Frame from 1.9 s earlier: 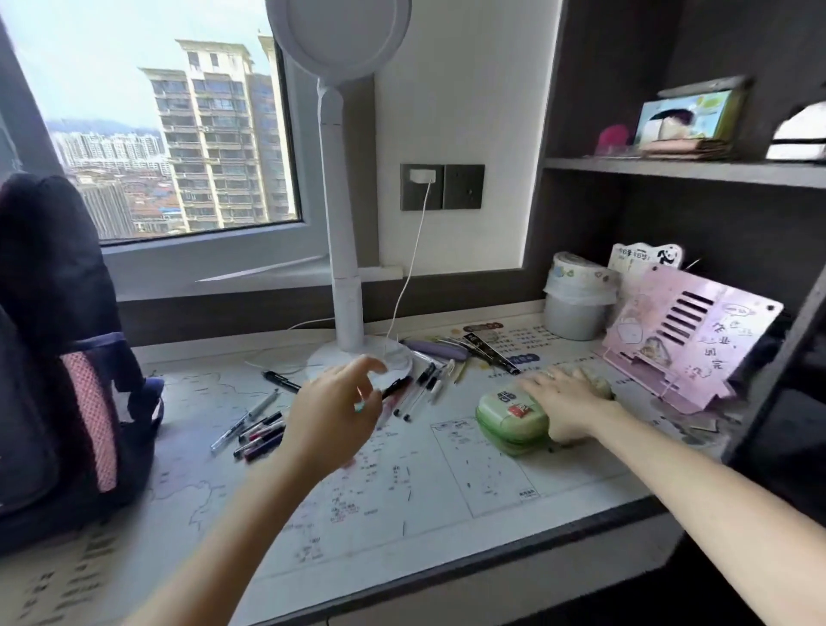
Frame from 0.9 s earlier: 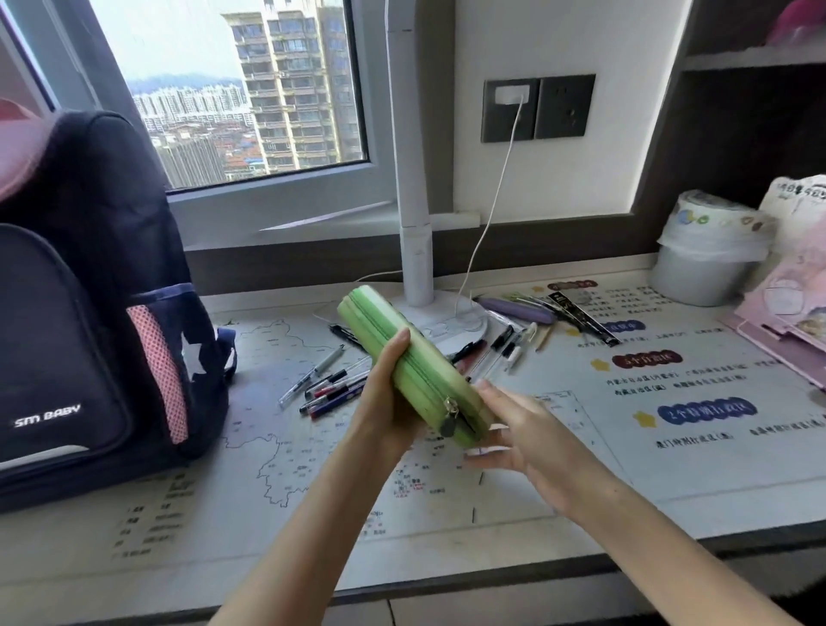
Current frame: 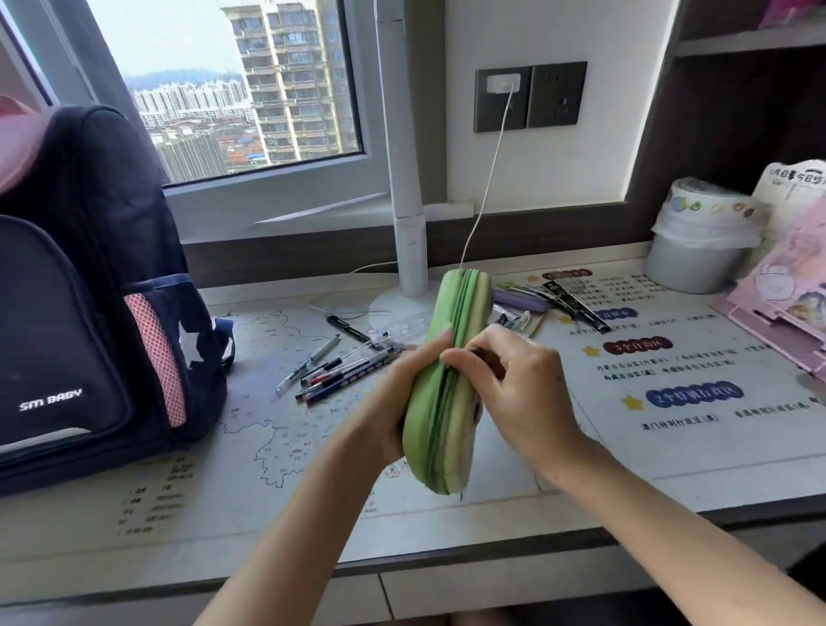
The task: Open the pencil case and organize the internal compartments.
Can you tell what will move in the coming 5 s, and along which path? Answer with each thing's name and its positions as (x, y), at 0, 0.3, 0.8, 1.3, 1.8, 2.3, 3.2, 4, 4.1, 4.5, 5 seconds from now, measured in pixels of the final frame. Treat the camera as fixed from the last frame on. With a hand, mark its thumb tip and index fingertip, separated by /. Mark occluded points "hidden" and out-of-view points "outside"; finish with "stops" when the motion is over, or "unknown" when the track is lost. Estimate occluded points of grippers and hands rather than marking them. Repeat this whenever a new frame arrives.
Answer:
green zippered pencil case: (448, 381) (453, 385) (459, 404) (497, 411) (523, 447) (514, 423) (512, 411) (511, 414) (510, 415) (504, 417) (501, 416)
clear stencil ruler: (403, 330) (403, 330) (403, 330) (403, 330) (403, 330) (403, 330) (441, 307) (559, 448) (554, 450) (515, 478) (502, 475)
left hand: (468, 339)/(488, 367) (461, 392)/(489, 393) (448, 473)/(491, 378) (537, 476)/(515, 393) (460, 495)/(455, 412) (402, 311)/(395, 323) (421, 324)/(400, 337) (468, 462)/(477, 437) (459, 426)/(476, 410) (458, 380)/(458, 391) (458, 378)/(457, 393)
right hand: (442, 344)/(463, 359) (439, 339)/(455, 360) (511, 357)/(520, 362) (492, 442)/(498, 357) (551, 451)/(486, 395) (498, 325)/(514, 341) (468, 323)/(473, 305) (588, 444)/(597, 439) (585, 457)/(589, 445) (532, 450)/(537, 458) (524, 455)/(527, 454)

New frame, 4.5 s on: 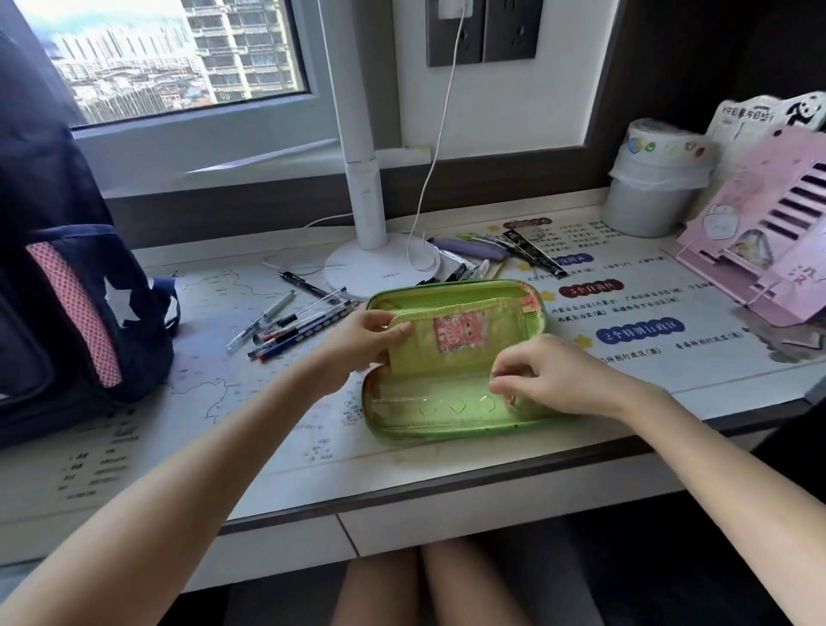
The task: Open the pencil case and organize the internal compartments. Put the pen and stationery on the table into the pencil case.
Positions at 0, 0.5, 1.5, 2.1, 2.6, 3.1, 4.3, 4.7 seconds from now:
bunch of thin black pen refills: (520, 252) (520, 252) (520, 252) (541, 234) (393, 297) (438, 297) hidden hidden
left hand: (413, 327)/(413, 337) (413, 324)/(411, 339) (359, 267)/(363, 275) (377, 284)/(378, 283) (376, 316)/(376, 301) (367, 317)/(369, 302) (434, 306)/(433, 312) (432, 311)/(430, 314)
right hand: (484, 388)/(488, 395) (478, 395)/(481, 393) (525, 262)/(541, 262) (567, 248)/(568, 261) (389, 312)/(406, 317) (438, 314)/(446, 325) (451, 284)/(457, 299) (544, 281)/(557, 282)

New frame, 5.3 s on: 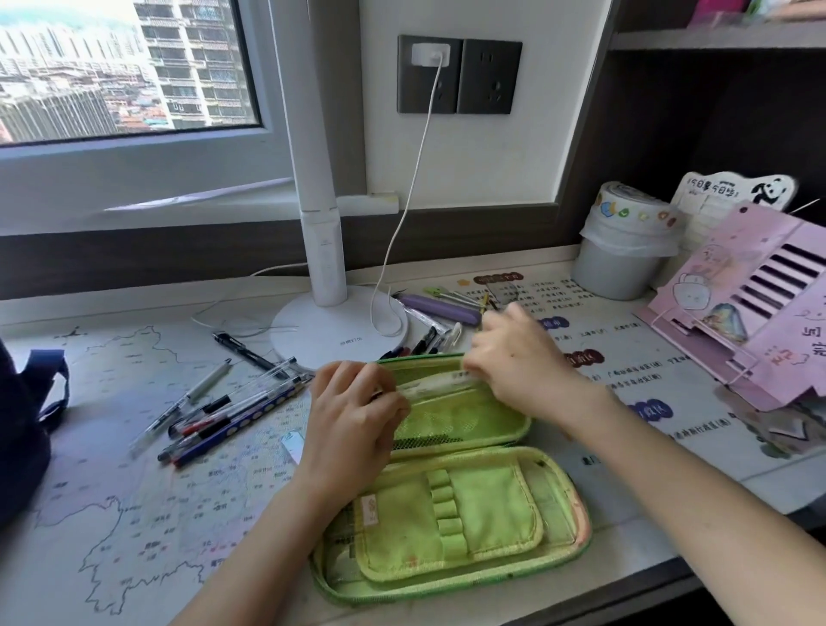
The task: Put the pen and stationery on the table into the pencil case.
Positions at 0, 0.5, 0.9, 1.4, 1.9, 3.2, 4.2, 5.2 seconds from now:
long black and white refill packet: (436, 385) (421, 420) stops
thick purple pen-shaped tool: (440, 308) (440, 308) (440, 308) (440, 308) (440, 308) (440, 308) (424, 405) hidden
left hand: (403, 401)/(399, 407) (402, 399)/(400, 404) (408, 412)/(401, 413) (402, 412)/(400, 413) (411, 412)/(400, 414) (406, 407)/(403, 413) (411, 410)/(403, 418) (386, 388)/(382, 398)
right hand: (459, 365)/(460, 371) (495, 328)/(519, 341) (521, 332)/(538, 338) (495, 327)/(481, 315) (432, 317)/(435, 320) (442, 353)/(423, 358) (427, 406)/(415, 393) (440, 402)/(432, 401)

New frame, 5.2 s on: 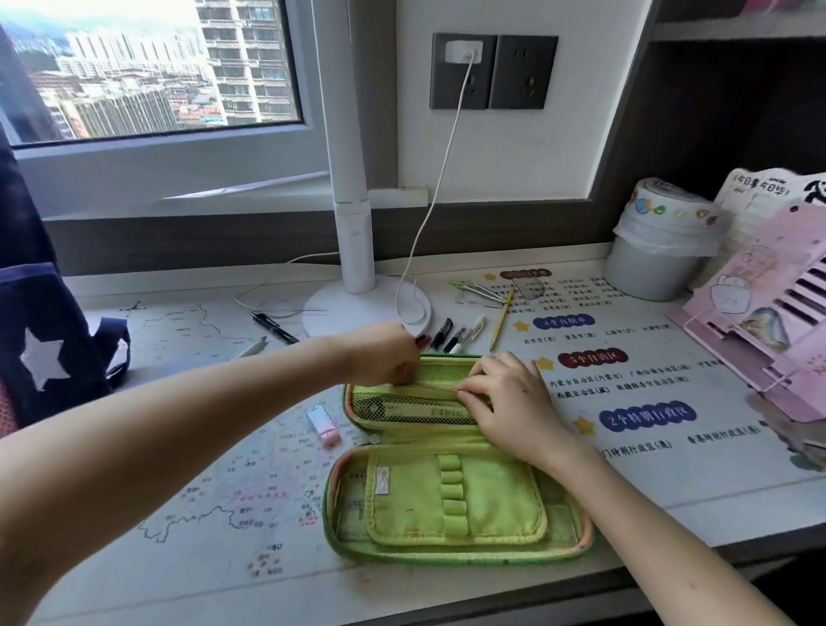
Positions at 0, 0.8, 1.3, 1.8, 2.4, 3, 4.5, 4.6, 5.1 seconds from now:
green zippered pencil case: (452, 452) (450, 448) (448, 442) (445, 444) (445, 438) (443, 431) (448, 434) (449, 441) (454, 446)
metal compass with green top: (479, 290) (479, 290) (491, 288) (436, 365) (440, 376) stops
clear plastic set square: hidden hidden (468, 292) (468, 292) (467, 291) (516, 274) (525, 280) (539, 281) (523, 374)
clear plastic protractor: (530, 289) (530, 289) (530, 289) (530, 289) (530, 289) (520, 286) (523, 289) (537, 293) (519, 377)
left hand: (404, 370)/(401, 380) (411, 351)/(411, 357) (412, 349)/(412, 354) (416, 348)/(413, 355) (415, 348)/(413, 355) (420, 363)/(416, 364) (393, 347)/(399, 348) (398, 372)/(404, 368) (416, 524)/(438, 454)
right hand: (454, 386)/(447, 385) (501, 289)/(506, 292) (501, 283)/(507, 282) (443, 370)/(443, 374) (458, 294)/(483, 290) (505, 278)/(529, 280) (518, 304)/(525, 290) (540, 296)/(543, 288) (533, 387)/(539, 378)

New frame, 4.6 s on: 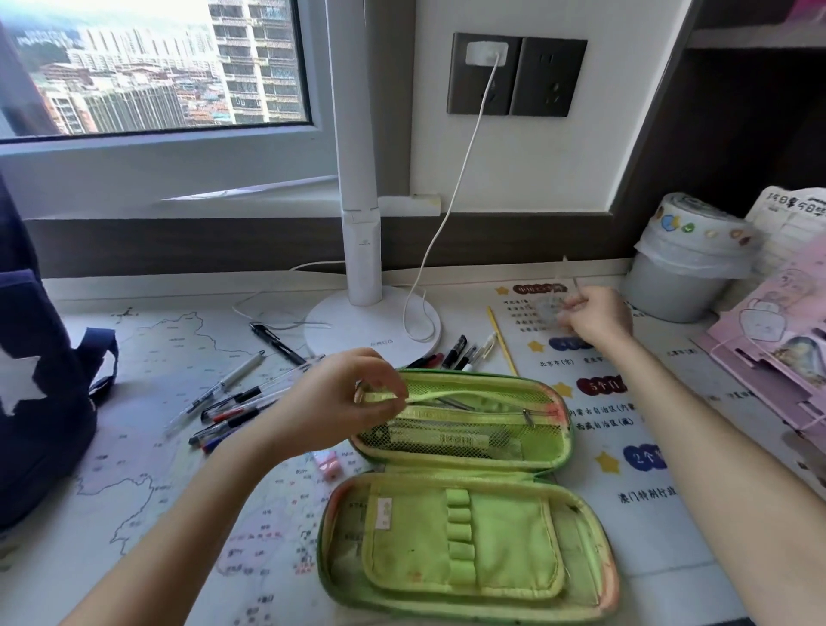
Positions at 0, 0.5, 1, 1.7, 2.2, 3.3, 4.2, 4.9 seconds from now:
green zippered pencil case: (465, 488) (468, 490) (461, 512) (446, 516) (449, 508) (453, 484) (469, 509) (474, 496)
clear plastic set square: (558, 299) (550, 413) (571, 577) (439, 544) hidden hidden hidden hidden
clear plastic protractor: (555, 312) (557, 442) outside (438, 598) hidden hidden hidden hidden
clear plastic triangle ruler: hidden hidden hidden hidden (245, 365) (352, 458) outside (496, 590)
left hand: (408, 403)/(414, 398) (425, 578)/(449, 494) (429, 444)/(409, 462) (419, 454)/(402, 470) (240, 357)/(239, 366) (345, 470)/(361, 451) (432, 604)/(433, 586) (488, 581)/(441, 554)
right hand: (557, 315)/(561, 306) (558, 426)/(566, 417) (536, 567)/(522, 542) (478, 557)/(437, 541) (337, 419)/(327, 416) outside/(498, 562) (492, 551)/(492, 528) (484, 455)/(493, 459)

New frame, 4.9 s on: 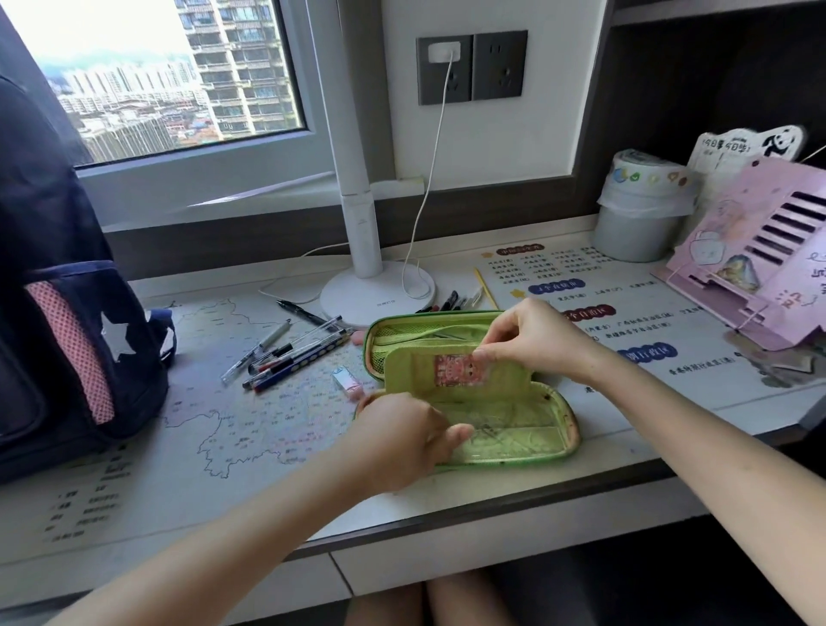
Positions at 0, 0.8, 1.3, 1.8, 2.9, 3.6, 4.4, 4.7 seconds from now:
green zippered pencil case: (465, 387) (462, 392) (462, 398) (461, 399) (447, 408) (434, 396) stops
yellow pencil: (488, 289) (488, 289) (488, 289) (488, 289) (490, 296) (408, 423) (400, 411) (451, 400)
left hand: (474, 425)/(445, 433) (384, 332)/(384, 337) (509, 335)/(484, 332) (499, 339)/(498, 339) (385, 370)/(408, 339) (363, 307)/(377, 313) (364, 416)/(365, 420) (432, 406)/(425, 411)
right hand: (467, 352)/(476, 356) (495, 348)/(511, 351) (525, 321)/(522, 326) (530, 322)/(524, 324) (489, 300)/(506, 309) (449, 380)/(445, 388) (464, 367)/(458, 367) (467, 357)/(458, 357)

